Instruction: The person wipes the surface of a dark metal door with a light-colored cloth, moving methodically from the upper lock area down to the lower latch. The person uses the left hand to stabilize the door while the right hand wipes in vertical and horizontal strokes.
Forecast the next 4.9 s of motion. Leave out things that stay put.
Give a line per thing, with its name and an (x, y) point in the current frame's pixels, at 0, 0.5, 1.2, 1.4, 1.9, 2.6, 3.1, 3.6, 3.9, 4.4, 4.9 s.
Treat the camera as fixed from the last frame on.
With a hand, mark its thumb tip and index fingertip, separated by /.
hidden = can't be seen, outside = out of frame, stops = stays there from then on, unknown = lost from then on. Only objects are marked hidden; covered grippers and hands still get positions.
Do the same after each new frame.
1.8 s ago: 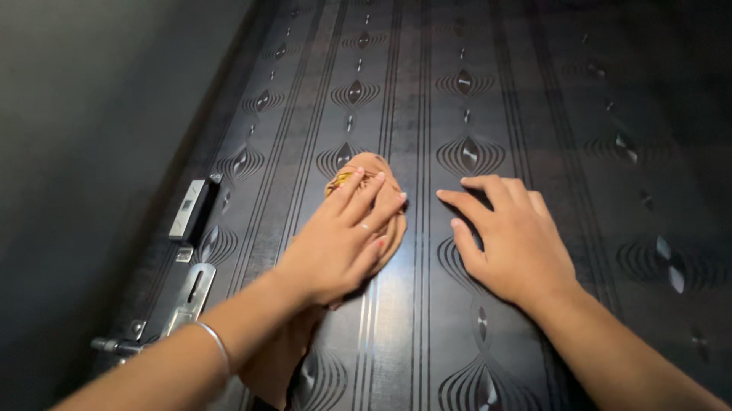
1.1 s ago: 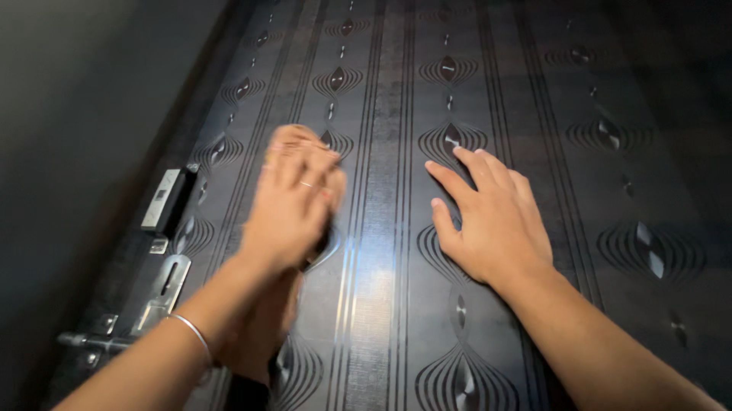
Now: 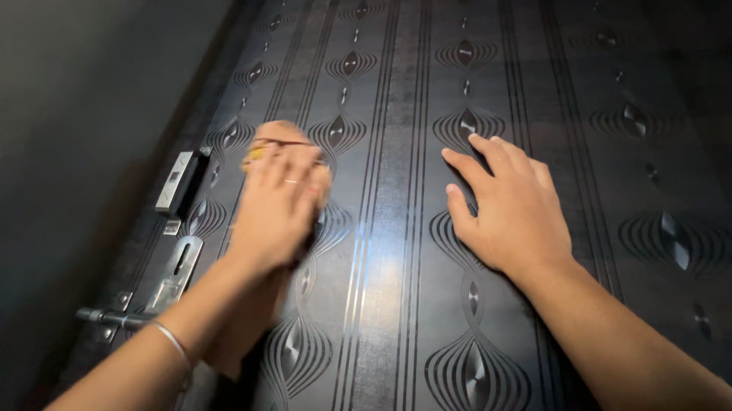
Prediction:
tan cloth: (281, 183) (256, 144) (357, 177) (384, 187) (240, 186) (287, 205) (233, 228) (343, 189) (325, 199) (336, 210) (326, 210)
left hand: (313, 190)/(314, 151) (287, 131)/(282, 104) (386, 189)/(392, 154) (413, 205)/(419, 163) (269, 181)/(263, 144) (314, 220)/(315, 178) (264, 212)/(239, 180) (365, 205)/(368, 160) (357, 201)/(347, 160) (347, 246)/(363, 200) (353, 228)/(352, 184)
right hand: (454, 192)/(451, 152) (459, 194)/(455, 157) (463, 196)/(459, 159) (463, 198)/(459, 160) (453, 221)/(447, 176) (457, 233)/(453, 189) (453, 228)/(451, 185) (452, 236)/(449, 193) (452, 237)/(450, 194) (450, 230)/(444, 190) (439, 228)/(436, 183)

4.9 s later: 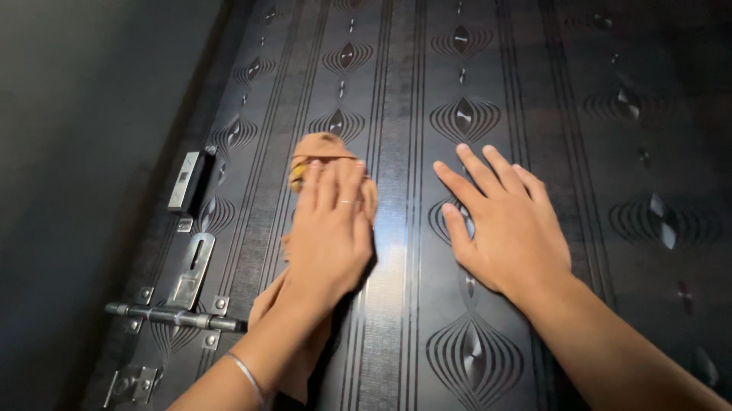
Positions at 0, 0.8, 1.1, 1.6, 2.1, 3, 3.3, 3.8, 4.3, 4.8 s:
tan cloth: (329, 194) (473, 217) (419, 147) (455, 208) (393, 121) (610, 153) outside (503, 177) (720, 105) (599, 158)
left hand: (357, 211)/(354, 167) (481, 275)/(514, 224) (425, 181)/(451, 140) (448, 258)/(482, 208) (428, 114)/(424, 79) (423, 151)/(413, 122) (409, 161)/(381, 129) (401, 160)/(387, 133) (407, 167)/(389, 133) (427, 175)/(419, 136)
right hand: (445, 209)/(441, 163) (575, 205)/(556, 159) (584, 198)/(564, 154) (557, 187)/(547, 137) (537, 176)/(534, 127) (586, 187)/(584, 140) outside (449, 140)/(458, 133) (714, 30)/outside (528, 180)/(558, 104)

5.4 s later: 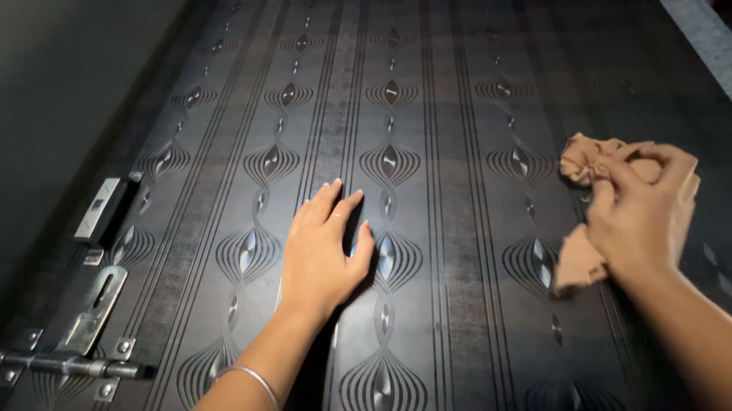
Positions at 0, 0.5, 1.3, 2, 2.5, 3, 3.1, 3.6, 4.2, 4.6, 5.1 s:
tan cloth: (618, 191) (424, 193) (526, 170) (613, 123) (509, 157) (598, 129) (642, 137) (646, 185) (570, 150) outside (617, 197)
left hand: (365, 227)/(354, 191) (354, 216)/(349, 187) (371, 207)/(343, 160) (371, 203)/(345, 159) (368, 203)/(342, 157) (350, 210)/(335, 167) (349, 212)/(335, 169) (364, 211)/(350, 168) (352, 213)/(342, 174) (351, 211)/(341, 172) (360, 219)/(344, 173)
right hand: (596, 184)/(594, 171) (384, 189)/(375, 154) (499, 162)/(497, 149) (587, 107)/(587, 89) (492, 163)/(482, 142) (575, 125)/(578, 108) (616, 132)/(620, 109) (610, 179)/(636, 150) (551, 150)/(551, 124) (725, 170)/outside (589, 199)/(605, 162)

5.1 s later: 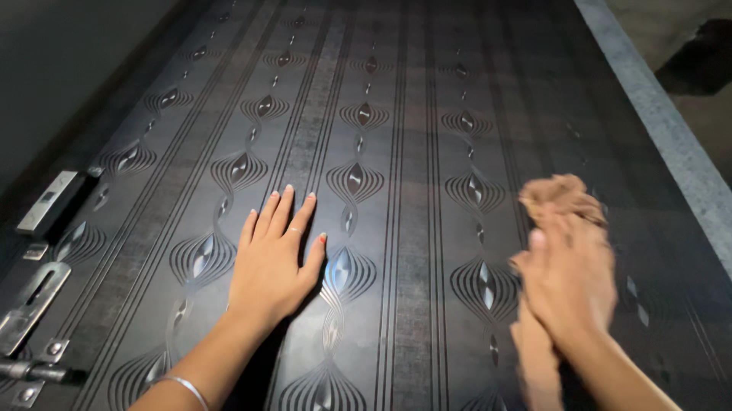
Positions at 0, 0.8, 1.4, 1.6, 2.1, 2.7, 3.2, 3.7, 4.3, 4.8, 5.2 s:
tan cloth: (559, 240) (546, 242) (388, 285) (436, 289) (532, 231) (383, 294) (525, 271) (384, 298) (600, 334) (429, 301) (576, 282)
left hand: (320, 242)/(308, 195) (316, 246)/(304, 198) (319, 250)/(307, 201) (318, 252)/(308, 204) (323, 255)/(310, 206) (324, 273)/(312, 220) (325, 289)/(317, 231) (321, 289)/(318, 234) (316, 309)/(315, 251) (318, 311)/(315, 255) (318, 319)/(318, 260)
right hand: (535, 240)/(551, 207) (527, 243)/(526, 213) (368, 305)/(362, 268) (421, 307)/(411, 276) (509, 230)/(521, 204) (366, 313)/(358, 269) (497, 275)/(503, 237) (358, 314)/(355, 267) (571, 340)/(584, 298) (407, 317)/(402, 273) (552, 290)/(558, 254)

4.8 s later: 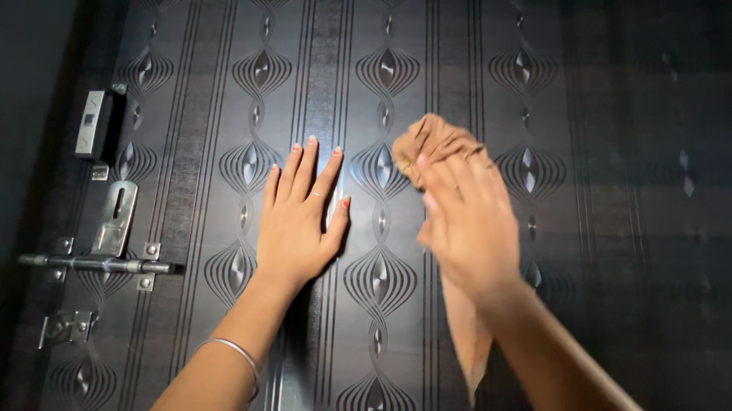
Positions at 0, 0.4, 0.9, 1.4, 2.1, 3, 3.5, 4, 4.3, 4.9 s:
tan cloth: (450, 186) (607, 153) (457, 222) (577, 194) (530, 245) (705, 194) (561, 174) outside (600, 179) (416, 124)
left hand: (345, 203)/(335, 150) (346, 209)/(338, 155) (350, 210)/(340, 155) (341, 216)/(338, 164) (336, 215)/(328, 166) (344, 219)/(314, 171) (348, 221)/(317, 174) (348, 219)/(314, 170) (348, 216)/(311, 166) (328, 161)/(310, 112)
right hand: (428, 201)/(422, 161) (578, 164)/(593, 124) (444, 231)/(444, 205) (556, 205)/(552, 169) (508, 254)/(519, 218) (662, 185)/(694, 156) (546, 184)/(546, 143) outside (568, 181)/(590, 138) (403, 133)/(392, 102)

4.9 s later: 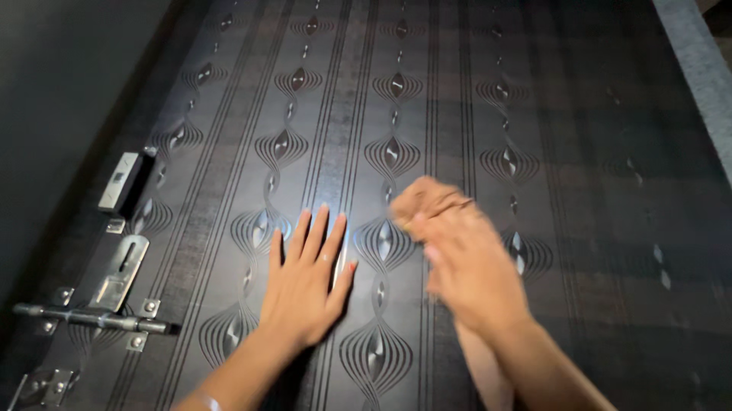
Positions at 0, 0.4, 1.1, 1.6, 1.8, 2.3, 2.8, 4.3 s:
tan cloth: (448, 240) (437, 207) (513, 138) (395, 164) (409, 141) (281, 193) (448, 182) (272, 209)
left hand: (353, 268)/(339, 217) (322, 215)/(300, 168) (317, 207)/(298, 165) (309, 199)/(294, 164) (302, 197)/(287, 162) (267, 189)/(228, 150) (257, 216)/(241, 165) (172, 219)/(179, 166)
right hand: (435, 248)/(424, 215) (417, 217)/(417, 186) (494, 133)/(494, 109) (375, 164)/(370, 139) (387, 141)/(390, 117) (268, 197)/(272, 177) (426, 179)/(433, 149) (247, 209)/(241, 183)

